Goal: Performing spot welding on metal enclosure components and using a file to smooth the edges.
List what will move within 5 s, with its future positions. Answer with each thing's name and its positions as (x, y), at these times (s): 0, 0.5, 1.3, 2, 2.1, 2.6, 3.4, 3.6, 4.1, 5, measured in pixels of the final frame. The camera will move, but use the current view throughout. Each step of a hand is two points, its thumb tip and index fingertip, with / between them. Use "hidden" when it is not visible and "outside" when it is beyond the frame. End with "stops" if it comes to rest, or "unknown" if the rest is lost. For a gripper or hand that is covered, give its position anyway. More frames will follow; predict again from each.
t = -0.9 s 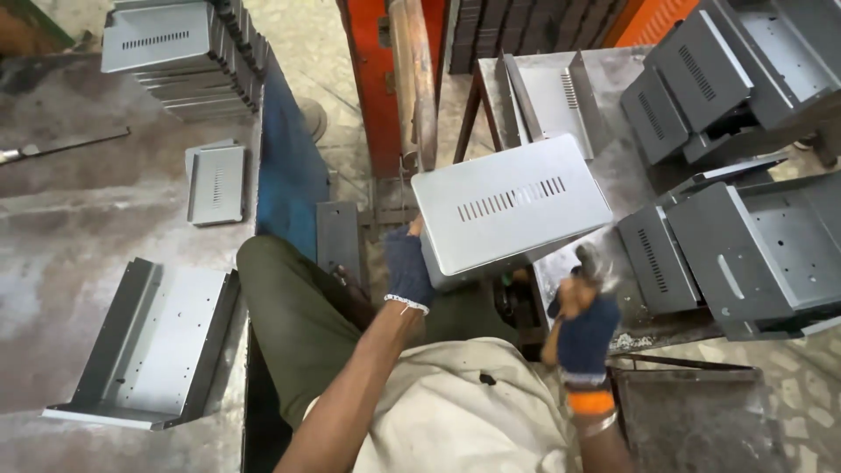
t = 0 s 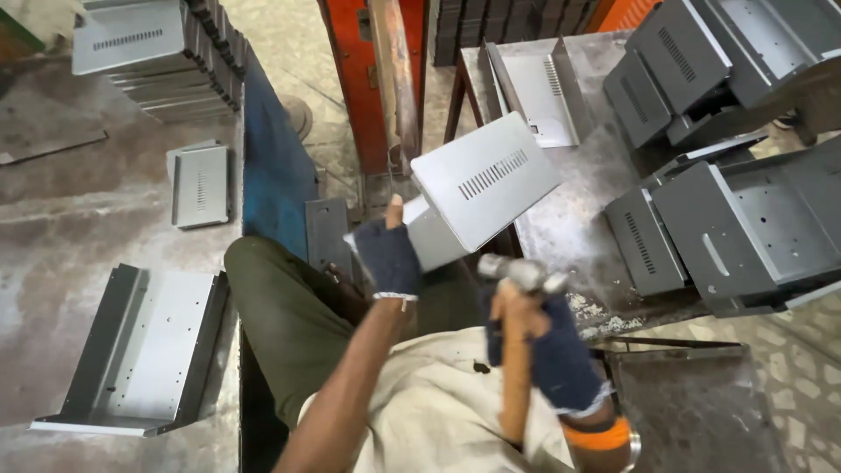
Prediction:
grey vented metal enclosure: (460, 204) (408, 221) (320, 137) (314, 130) (314, 129) (320, 131) (339, 144) (332, 140) (329, 122) (338, 116)
ball-peen hammer with wooden handle: (518, 335) (536, 313) (550, 239) stops
left hand: (405, 196)/(407, 235) (379, 187)/(380, 220) (359, 113)/(350, 113) (368, 109)/(354, 111) (367, 111)/(354, 111) (380, 110)/(367, 110) (385, 118)/(372, 117) (386, 114)/(374, 115) (379, 117)/(368, 120) (391, 101)/(380, 99)
right hand: (510, 276)/(505, 308) (517, 259)/(514, 285) (419, 166)/(434, 109) (415, 174)/(433, 119) (415, 170)/(434, 117) (420, 169)/(440, 118) (437, 178)/(446, 123) (429, 181)/(450, 123) (425, 170)/(441, 126) (458, 126)/(446, 111)

